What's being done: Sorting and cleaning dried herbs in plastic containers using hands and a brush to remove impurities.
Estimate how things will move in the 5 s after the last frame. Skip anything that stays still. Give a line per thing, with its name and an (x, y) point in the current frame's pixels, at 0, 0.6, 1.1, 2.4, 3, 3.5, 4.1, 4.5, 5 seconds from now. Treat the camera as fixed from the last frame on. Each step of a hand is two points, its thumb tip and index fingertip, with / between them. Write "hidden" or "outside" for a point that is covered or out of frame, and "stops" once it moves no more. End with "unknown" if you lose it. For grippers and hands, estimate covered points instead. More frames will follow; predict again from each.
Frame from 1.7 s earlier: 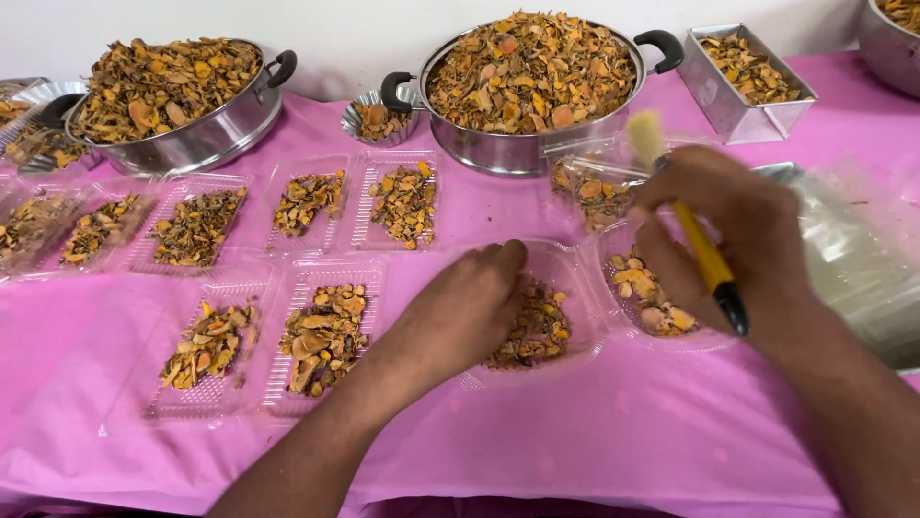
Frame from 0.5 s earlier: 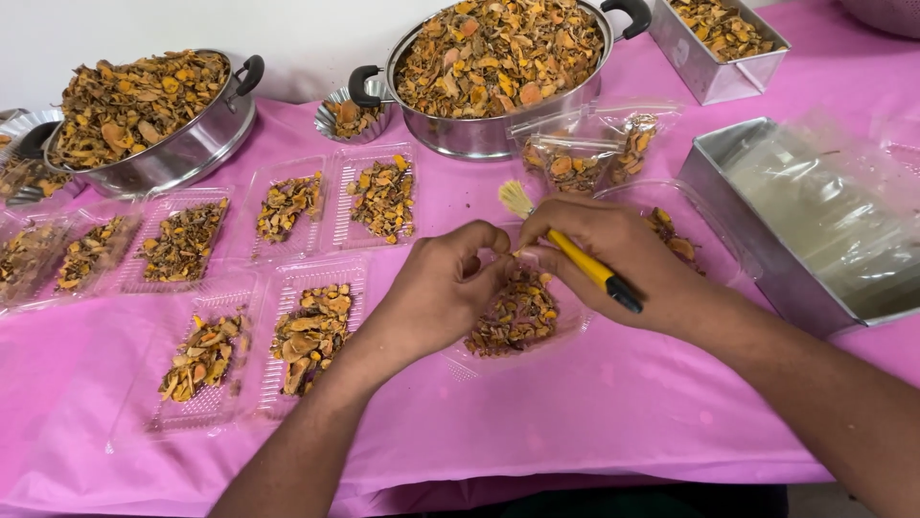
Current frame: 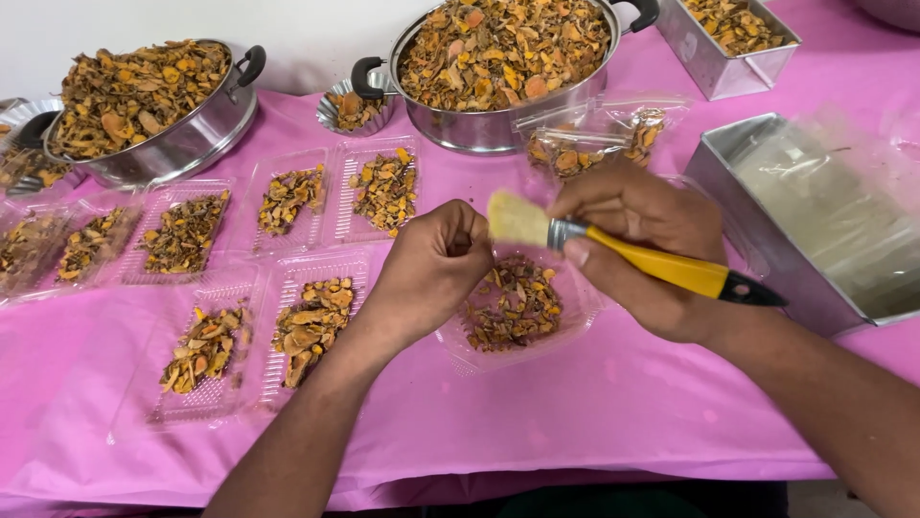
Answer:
yellow-handled brush: (632, 255) (649, 230) (591, 251) (624, 281) (655, 239) (619, 243) (585, 263) (649, 263) (640, 275)
thin dried turmeric sliver: (492, 230) (502, 229) (508, 233) (483, 225) (502, 230) (525, 236) (526, 249) (520, 229) (504, 230)
left hand: (476, 252)/(474, 259) (479, 261)/(477, 262) (493, 254)/(480, 264) (477, 229)/(452, 260) (486, 232)/(468, 270) (515, 249)/(492, 281) (519, 241)/(512, 272) (505, 227)/(485, 266) (501, 219)/(493, 259)
right hand: (566, 239)/(552, 217) (585, 204)/(577, 194) (558, 229)/(527, 228) (554, 274)/(539, 229) (587, 216)/(582, 179) (544, 235)/(522, 229) (551, 250)/(542, 237) (583, 233)/(567, 186) (571, 267)/(557, 248)

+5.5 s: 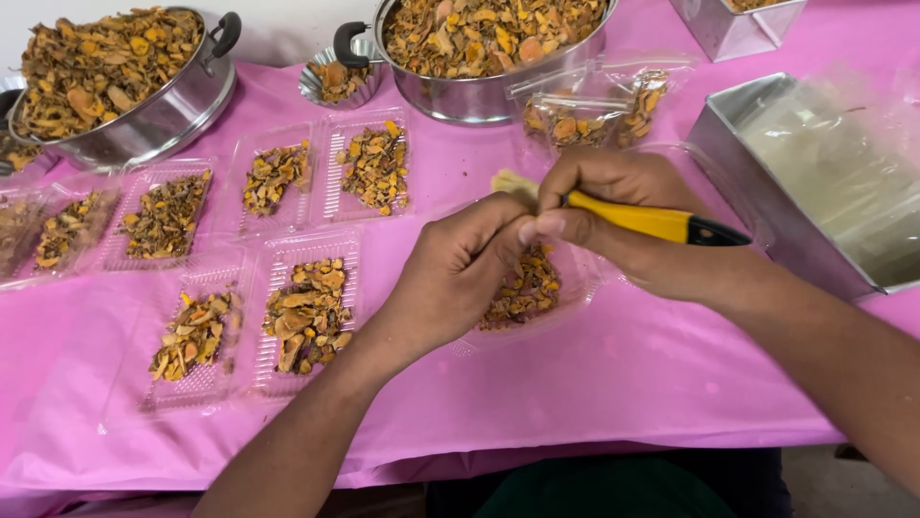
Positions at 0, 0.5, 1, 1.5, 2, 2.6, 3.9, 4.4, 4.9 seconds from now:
yellow-handled brush: (621, 214) (661, 157) (537, 270) (537, 230) (531, 244) (525, 236) (559, 208) (560, 221) (562, 221)
small brown dried herb piece: hidden hidden hidden hidden hidden hidden (514, 230) (500, 218) (509, 216)
left hand: (535, 228)/(539, 248) (512, 267)/(510, 287) (477, 276)/(497, 262) (473, 266)/(481, 250) (465, 269)/(485, 250) (473, 273)/(486, 247) (509, 226)/(510, 243) (489, 218)/(504, 225) (500, 230)/(511, 236)
right hand: (539, 221)/(545, 225) (610, 143)/(602, 155) (562, 279)/(505, 286) (561, 241)/(510, 243) (533, 282)/(516, 287) (532, 265)/(511, 271) (531, 231)/(528, 225) (516, 229)/(515, 226) (527, 225)/(521, 231)

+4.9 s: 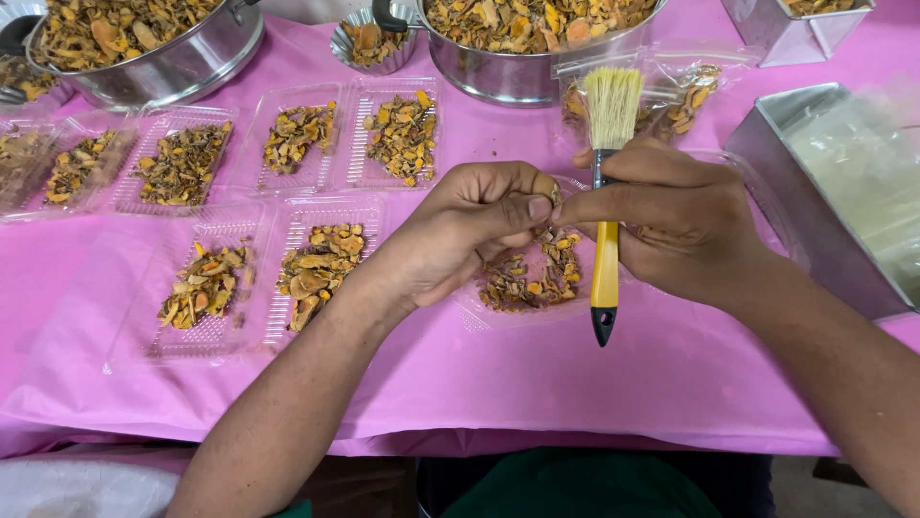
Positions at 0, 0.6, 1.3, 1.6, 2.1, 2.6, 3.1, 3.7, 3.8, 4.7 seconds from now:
yellow-handled brush: (608, 207) (708, 223) (676, 234) (633, 238) (649, 193) (648, 207) (665, 210) (654, 214) (646, 218) (618, 237)
small brown dried herb piece: (555, 196) (550, 182) (537, 176) (521, 169) (535, 167) (554, 184) (533, 180) (549, 179) (563, 191) hidden
left hand: (547, 208)/(555, 216) (543, 188)/(537, 211) (532, 184)/(529, 199) (518, 184)/(534, 185) (523, 181)/(531, 181) (546, 191)/(556, 199) (513, 191)/(509, 204) (529, 190)/(522, 211) (561, 207)/(547, 221) (489, 245)/(498, 250)
right hand: (569, 208)/(565, 212) (638, 174)/(634, 133) (618, 175)/(593, 182) (586, 209)/(565, 182) (608, 162)/(586, 145) (571, 189)/(568, 196) (599, 176)/(613, 139) (595, 186)/(569, 174) (567, 200)/(572, 189) (575, 208)/(569, 220)

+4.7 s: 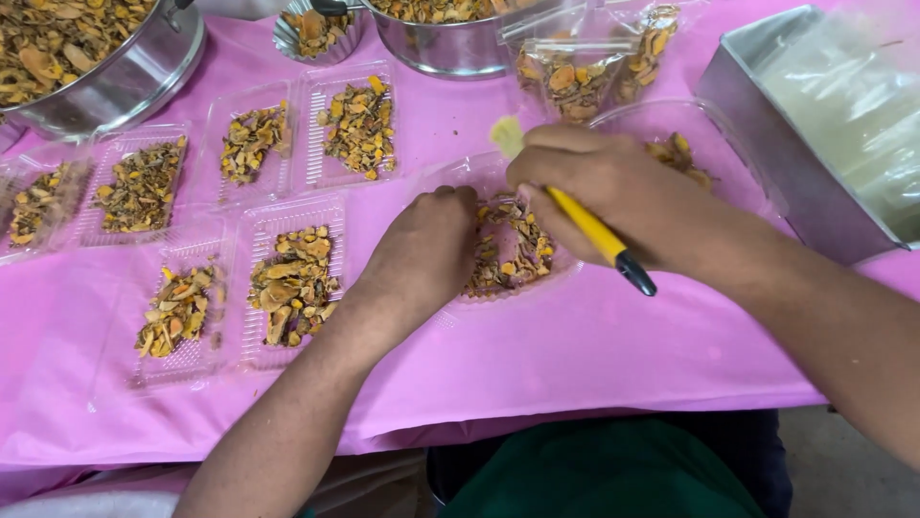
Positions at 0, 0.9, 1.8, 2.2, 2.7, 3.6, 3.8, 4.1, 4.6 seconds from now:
yellow-handled brush: (572, 210) (589, 188) (634, 208) (591, 188) (634, 173) (696, 177) (640, 196) (725, 132) (647, 203)
small tan dried herb slice: hidden (510, 180) (480, 164) (490, 168) (514, 170) (495, 165) (526, 191) hidden hidden
left hand: (453, 231)/(464, 235) (508, 190)/(509, 205) (468, 183)/(460, 186) (476, 179)/(466, 191) (509, 179)/(515, 183) (488, 173)/(492, 183) (524, 198)/(517, 215) (497, 233)/(508, 208) (506, 276)/(527, 269)
right hand: (524, 185)/(519, 198) (514, 178)/(520, 179) (538, 180)/(533, 151) (511, 197)/(514, 157) (520, 162)/(524, 176) (586, 143)/(564, 137) (529, 173)/(537, 192) (614, 113)/(616, 129) (582, 161)/(593, 187)

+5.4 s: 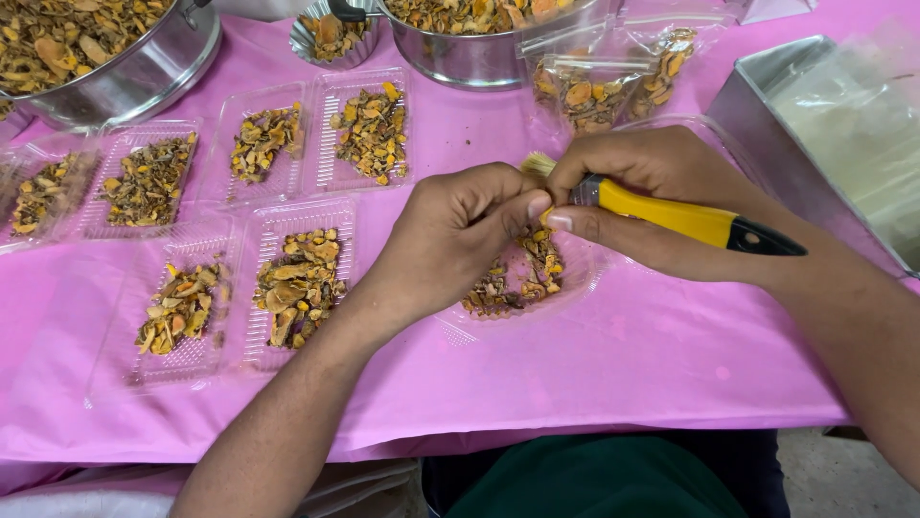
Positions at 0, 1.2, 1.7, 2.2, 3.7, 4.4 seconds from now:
yellow-handled brush: (661, 211) (656, 224) (652, 250) (657, 217) (668, 209) (672, 219)
round orange turmeric slice: (546, 217) (519, 193) (508, 180) (517, 178) (540, 195) (515, 176)
left hand: (545, 203)/(542, 228) (506, 198)/(505, 217) (511, 175)/(499, 206) (511, 173)/(494, 208) (530, 197)/(522, 225) (506, 180)/(500, 204)
right hand: (554, 217)/(553, 212) (574, 179)/(569, 162) (555, 212)/(552, 196) (583, 164)/(566, 163) (544, 186)/(543, 196) (563, 155)/(584, 124)

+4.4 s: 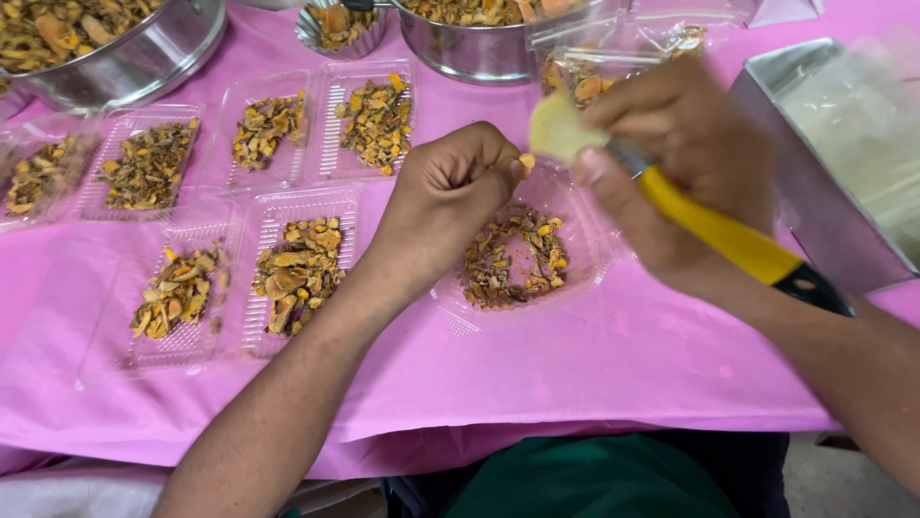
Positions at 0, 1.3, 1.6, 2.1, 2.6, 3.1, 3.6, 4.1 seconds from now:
yellow-handled brush: (686, 210) (752, 155) (741, 180) (634, 185) (589, 212) (583, 206) (589, 212) (616, 174)
left hand: (517, 168)/(511, 192) (511, 223)/(501, 229) (506, 237)/(504, 205) (470, 198)/(467, 197) (502, 243)/(501, 251) (509, 240)/(495, 247) (497, 244)/(496, 250) (534, 207)/(531, 220)
right hand: (578, 142)/(599, 112) (671, 140)/(734, 175) (653, 147)/(700, 190) (558, 189)/(563, 211) (600, 231)/(557, 229) (566, 225)/(561, 233) (600, 226)/(559, 235) (550, 194)/(548, 190)

